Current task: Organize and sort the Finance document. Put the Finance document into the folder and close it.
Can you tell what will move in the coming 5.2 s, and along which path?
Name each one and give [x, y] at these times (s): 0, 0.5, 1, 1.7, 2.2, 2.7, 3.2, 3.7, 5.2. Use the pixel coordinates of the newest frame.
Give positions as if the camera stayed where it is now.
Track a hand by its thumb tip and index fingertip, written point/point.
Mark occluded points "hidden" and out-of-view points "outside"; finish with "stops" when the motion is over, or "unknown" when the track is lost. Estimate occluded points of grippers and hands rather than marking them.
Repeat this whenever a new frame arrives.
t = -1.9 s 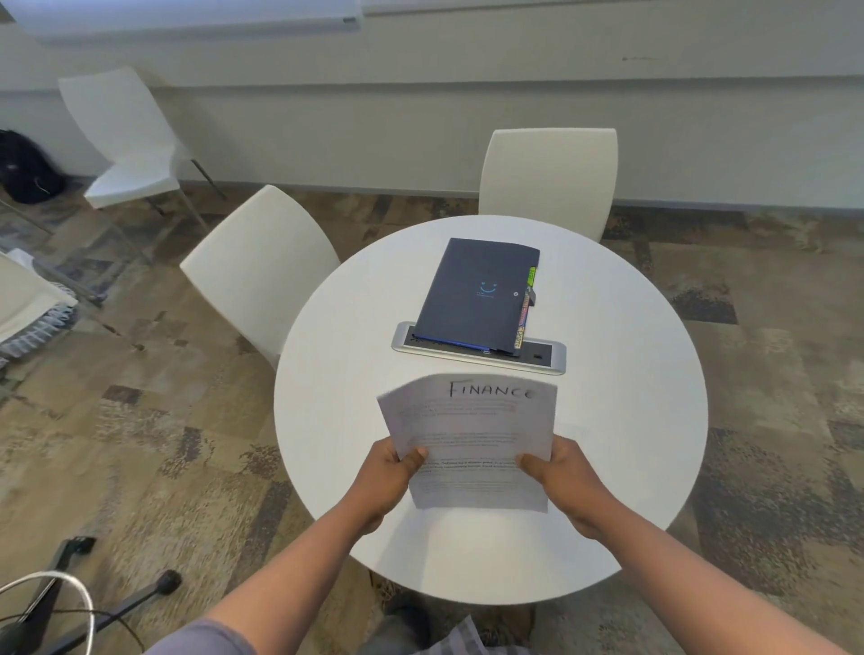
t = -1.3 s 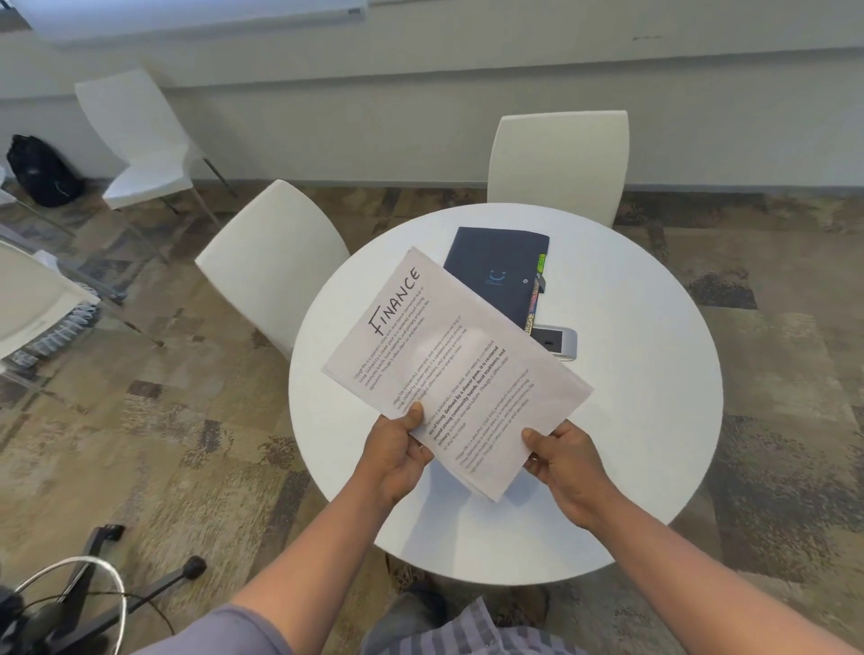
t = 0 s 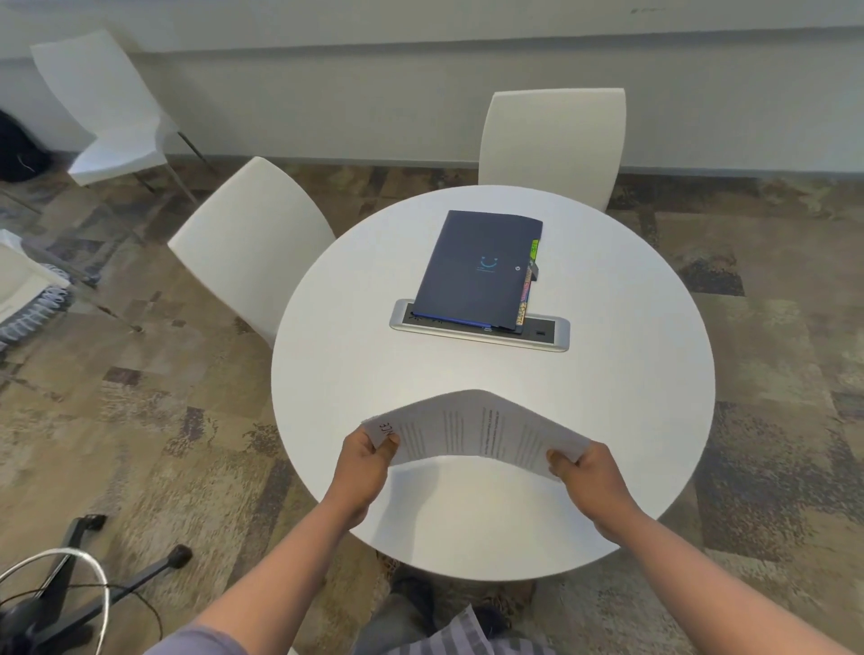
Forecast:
white Finance document: [475, 424] [481, 420] [485, 424] [464, 401] [473, 372] [482, 373] [518, 380] [594, 339] [586, 326]
left hand: [394, 442]/[403, 428] [407, 453]/[419, 439] [414, 456]/[422, 444] [376, 361]/[402, 365] [414, 340]/[391, 302] [412, 383]/[427, 383] [440, 391]/[437, 387] [477, 348]/[474, 340] [509, 303]/[504, 303]
right hand: [553, 460]/[541, 447] [557, 469]/[543, 459] [561, 474]/[545, 463] [515, 396]/[517, 358] [522, 379]/[512, 378] [524, 393]/[518, 383] [568, 414]/[560, 403] [628, 364]/[622, 355] [617, 348]/[609, 340]

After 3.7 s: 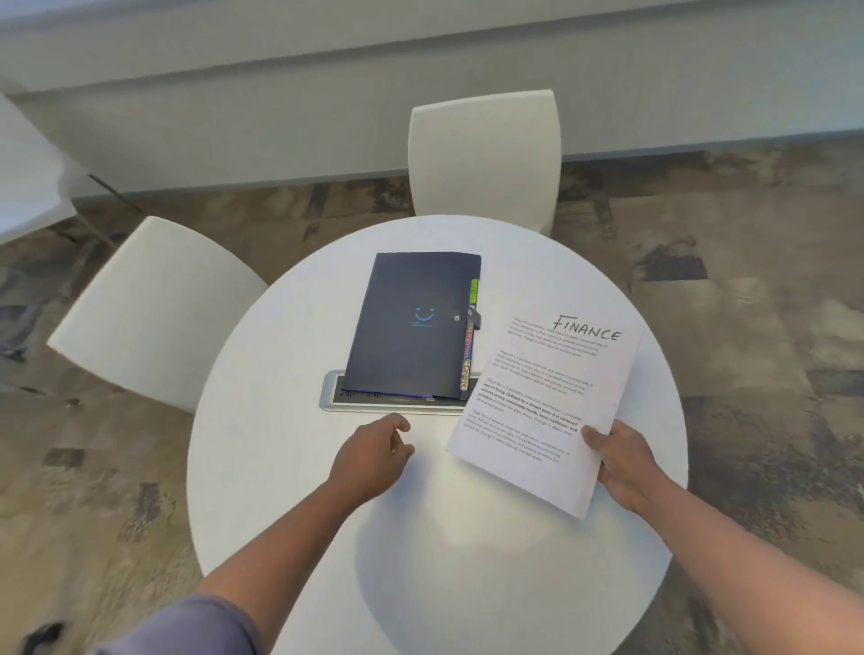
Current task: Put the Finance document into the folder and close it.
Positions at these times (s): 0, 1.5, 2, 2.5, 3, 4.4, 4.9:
white Finance document: [547, 402] [539, 381] [540, 382] [533, 390] [438, 441] [369, 500] [372, 502]
black expanding folder with smiley logo: [414, 323] [420, 318] [420, 315] [405, 349] [336, 438] [312, 447] [314, 445]
left hand: [410, 445]/[407, 432] [447, 371]/[440, 373] [441, 374]/[441, 323] [362, 406]/[379, 362] [265, 562]/[281, 495] [278, 546]/[278, 473] [305, 537]/[300, 517]
right hand: [586, 432]/[579, 419] [575, 404]/[565, 395] [576, 405]/[567, 395] [578, 406]/[568, 397] [502, 456]/[480, 449] [421, 517]/[382, 519] [413, 521]/[387, 518]

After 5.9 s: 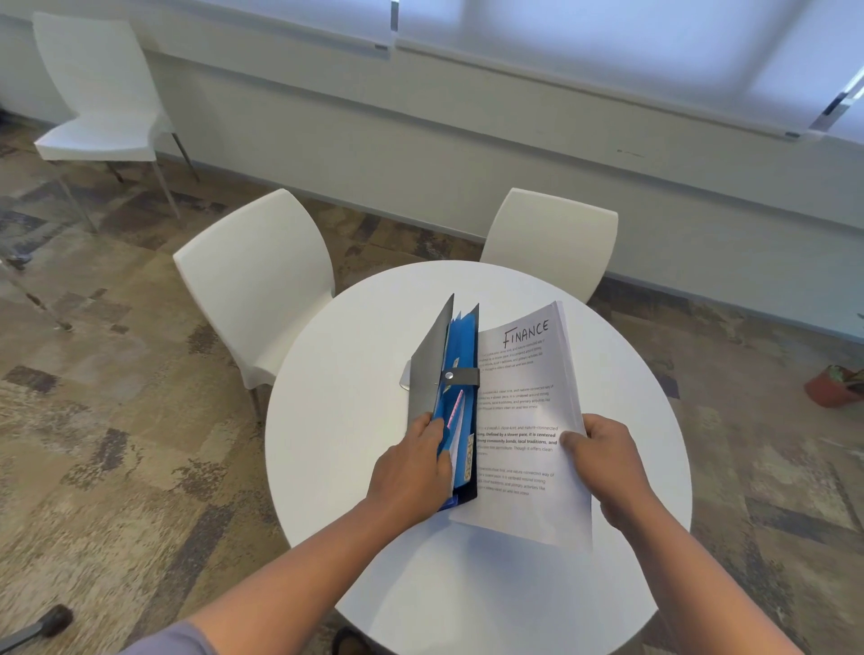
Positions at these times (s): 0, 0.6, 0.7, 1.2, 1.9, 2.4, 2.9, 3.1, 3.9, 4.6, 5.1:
white Finance document: [527, 429] [526, 440] [527, 443] [519, 453] [532, 425] [533, 422] [517, 434] [527, 411] [501, 380] [461, 398] [436, 402]
black expanding folder with smiley logo: [445, 400] [442, 402] [440, 402] [445, 408] [439, 409] [442, 410] [438, 407] [435, 402] [427, 402] [428, 404] [435, 404]
left hand: [446, 446]/[443, 423] [430, 442]/[440, 425] [431, 441]/[439, 421] [423, 446]/[434, 417] [409, 440]/[413, 403] [431, 445]/[427, 427] [431, 451]/[425, 442] [430, 446]/[423, 410] [428, 453]/[442, 401] [426, 445]/[436, 410] [414, 448]/[426, 411]
right hand: [570, 446]/[555, 446] [573, 463]/[556, 453] [574, 465]/[557, 455] [562, 477]/[545, 471] [581, 447]/[566, 447] [584, 442]/[568, 444] [564, 450]/[555, 455] [582, 427]/[569, 434] [562, 369]/[549, 380] [489, 385]/[485, 394] [450, 400]/[453, 394]

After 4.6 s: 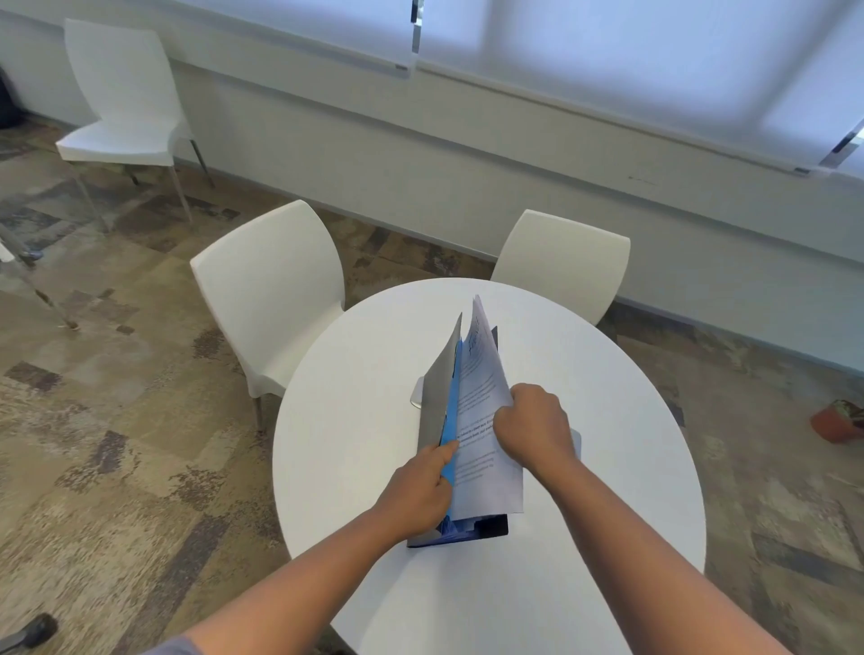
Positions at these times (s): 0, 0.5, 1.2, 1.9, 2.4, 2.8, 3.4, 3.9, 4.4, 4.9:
white Finance document: [481, 421] [453, 423] [455, 422] [455, 423] hidden hidden hidden hidden hidden hidden
black expanding folder with smiley logo: [445, 425] [452, 426] [451, 429] [449, 426] [460, 442] [509, 432] [563, 488] [509, 473] [472, 464] [491, 524]
left hand: [442, 467]/[453, 432] [429, 470]/[442, 432] [442, 468]/[449, 421] [454, 466]/[441, 409] [442, 458]/[418, 419] [430, 420]/[438, 418] [476, 470]/[480, 448] [432, 456]/[440, 433] [402, 445]/[415, 430] [414, 508]/[434, 494]
right hand: [510, 409]/[505, 419] [467, 422]/[470, 416] [472, 412]/[474, 390] [458, 401]/[476, 387] [502, 457]/[487, 402] [570, 461]/[572, 421] [675, 497]/[641, 481] [587, 486]/[585, 470] [541, 485]/[551, 470] [549, 534]/[551, 525]

